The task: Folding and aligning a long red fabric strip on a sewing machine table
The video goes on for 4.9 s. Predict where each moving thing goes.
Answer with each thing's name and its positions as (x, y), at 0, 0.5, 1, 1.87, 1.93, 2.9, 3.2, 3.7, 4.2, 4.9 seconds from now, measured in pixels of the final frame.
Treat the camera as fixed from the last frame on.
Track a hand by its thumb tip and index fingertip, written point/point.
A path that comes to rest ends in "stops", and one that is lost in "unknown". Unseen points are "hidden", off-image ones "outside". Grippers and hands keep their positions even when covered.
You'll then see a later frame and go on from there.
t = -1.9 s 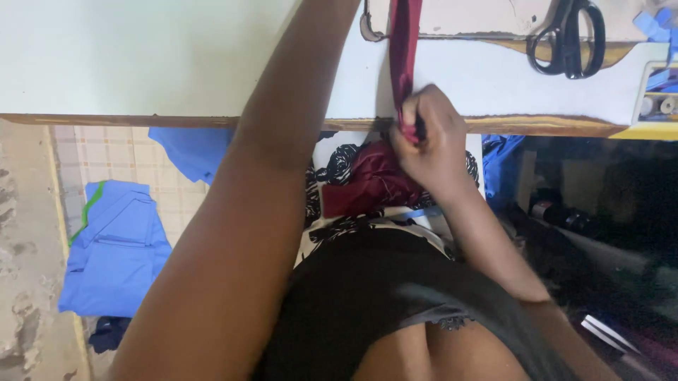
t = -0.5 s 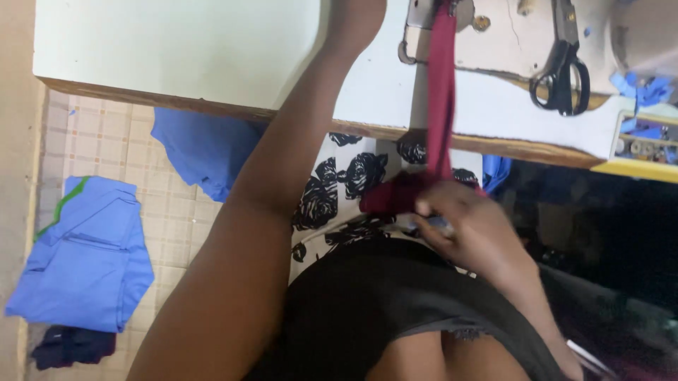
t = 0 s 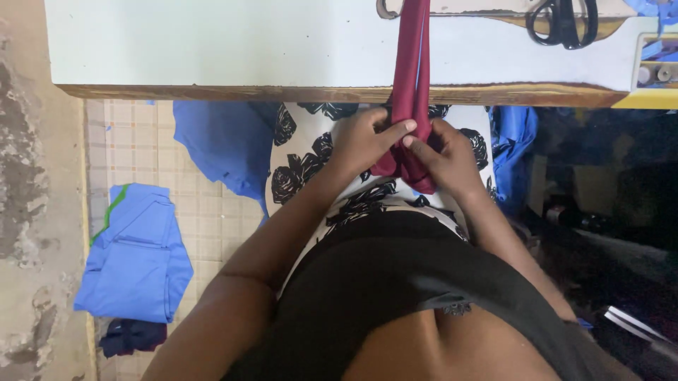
long red fabric strip with blue piping: (410, 95) (415, 105) (418, 85) (407, 92) (406, 92) (405, 71) (408, 71) (405, 82) (411, 91) (400, 137)
left hand: (409, 128)/(398, 133) (418, 150)/(426, 143) (414, 128)/(409, 143) (401, 10)/(416, 4) (415, 37)/(424, 9) unknown
right hand: (411, 142)/(416, 136) (415, 162)/(406, 164) (427, 139)/(417, 131) (415, 142)/(404, 137) (415, 141)/(404, 138) (426, 24)/(414, 16) (433, 23)/(433, 13) (393, 109)/(402, 100) (384, 186)/(379, 179) (458, 117)/(444, 113)

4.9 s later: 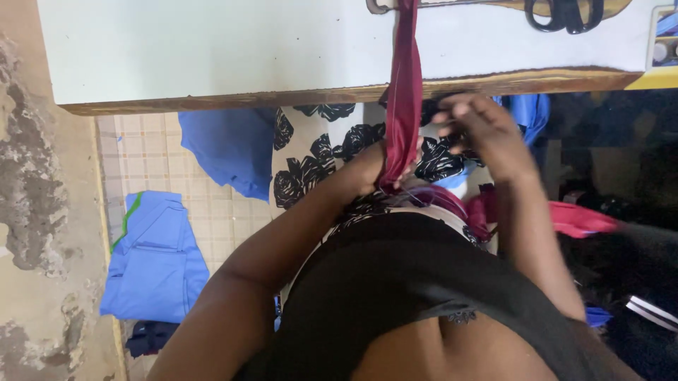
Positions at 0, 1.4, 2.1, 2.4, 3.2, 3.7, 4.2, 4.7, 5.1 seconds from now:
long red fabric strip with blue piping: (403, 132) (412, 106) (409, 97) (410, 90) (407, 75) (405, 66) (394, 81) (381, 97) (395, 104)
left hand: (415, 141)/(411, 156) (414, 135)/(415, 131) (414, 144)/(416, 145) (417, 129)/(402, 144) (421, 28)/outside unknown
right hand: (462, 109)/(448, 105) (437, 139)/(432, 137) (420, 122)/(414, 102) (418, 129)/(409, 120) (420, 114)/(406, 108) (415, 57)/(406, 53) (438, 105)/(439, 100) (380, 181)/(372, 174) (402, 126)/(404, 120)

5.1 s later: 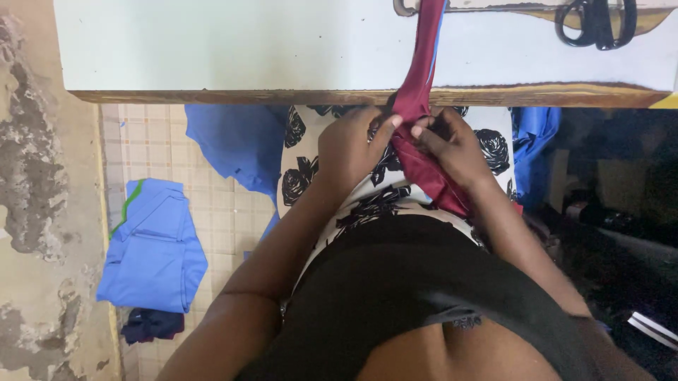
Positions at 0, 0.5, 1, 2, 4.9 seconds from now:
long red fabric strip with blue piping: (413, 108) (434, 117) (427, 107) (429, 93) (434, 74)
left hand: (397, 122)/(384, 122) (427, 149)/(431, 142) (432, 155)/(437, 149) (442, 10)/(450, 8) unknown
right hand: (418, 130)/(421, 124) (445, 159)/(440, 157) (437, 162)/(424, 159) (435, 133)/(426, 119) (447, 37)/(430, 22)

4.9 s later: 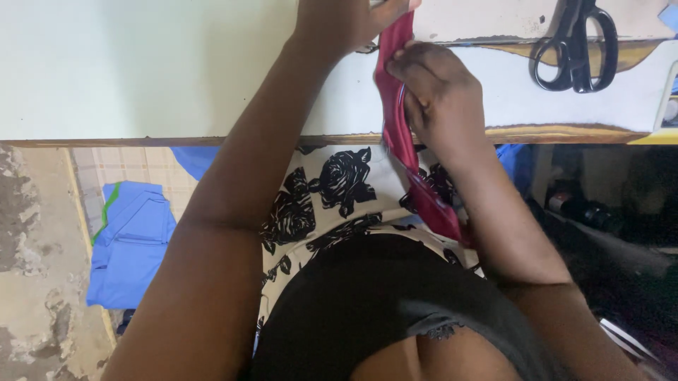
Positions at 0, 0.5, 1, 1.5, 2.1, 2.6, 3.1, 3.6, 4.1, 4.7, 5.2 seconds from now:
long red fabric strip with blue piping: (395, 122) (388, 143) (381, 160) (390, 139) (400, 162) (395, 149) (406, 157) (401, 154) (403, 124) (403, 122) (396, 132)
right hand: (408, 81)/(388, 64) (460, 117)/(459, 114) (357, 226)/(367, 218) (400, 160)/(401, 154) (419, 204)/(417, 192) (406, 190)/(408, 174) (414, 212)/(405, 196) (410, 210)/(400, 199) (410, 180)/(395, 170) (406, 85)/(399, 70) (401, 65)/(395, 32)

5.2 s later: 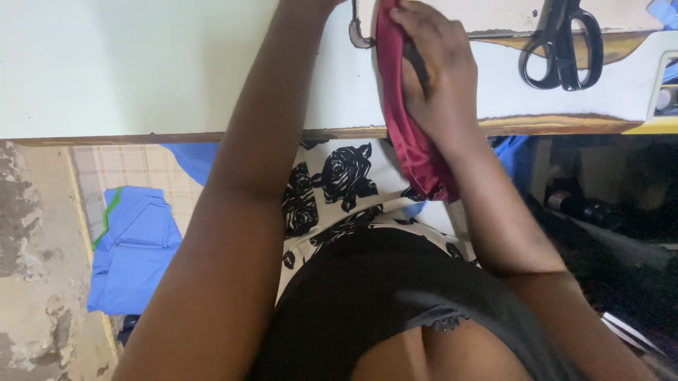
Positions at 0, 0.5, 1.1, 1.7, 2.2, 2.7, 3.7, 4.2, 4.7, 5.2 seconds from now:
long red fabric strip with blue piping: (398, 119) (387, 118) (391, 130) (394, 140) (405, 141) (385, 131) (403, 72) (402, 81) (401, 89) (391, 102)
right hand: (403, 52)/(396, 19) (397, 183)/(389, 176) (400, 179)/(398, 173) (405, 182)/(412, 170) (411, 194)/(406, 182) (397, 195)/(386, 186) (404, 63)/(401, 47) (456, 28)/(460, 5) (405, 68)/(419, 57) (385, 192)/(387, 184)

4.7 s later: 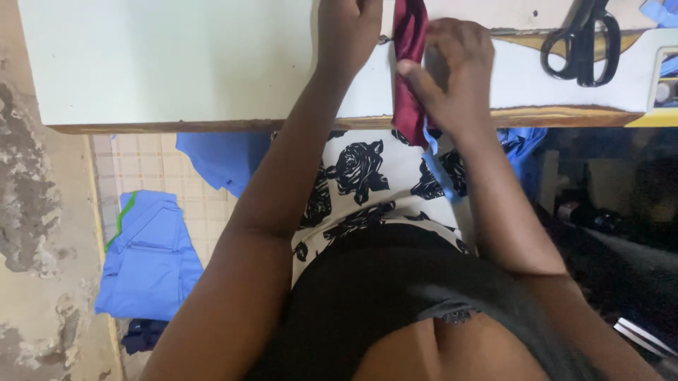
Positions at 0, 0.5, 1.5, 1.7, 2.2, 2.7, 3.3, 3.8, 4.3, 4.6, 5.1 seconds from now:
long red fabric strip with blue piping: (409, 79) (399, 91) (405, 103) (406, 97) (410, 23) (409, 56) (388, 81) (403, 70) (409, 23) outside outside
left hand: outside/(370, 2) (387, 131)/(393, 118) (402, 145)/(399, 149) (406, 153)/(412, 150) (407, 149)/(406, 154) (402, 121)/(402, 120) (384, 61)/(382, 46) (413, 102)/(411, 52) (412, 5)/outside outside (410, 28)/outside
right hand: (413, 58)/(426, 49) (392, 180)/(395, 172) (408, 152)/(406, 159) (410, 161)/(406, 166) (409, 163)/(412, 144) (416, 174)/(404, 167) (419, 183)/(407, 174) (412, 170)/(402, 161) (424, 87)/(410, 81) (425, 47)/(408, 42) (424, 42)/(411, 37)

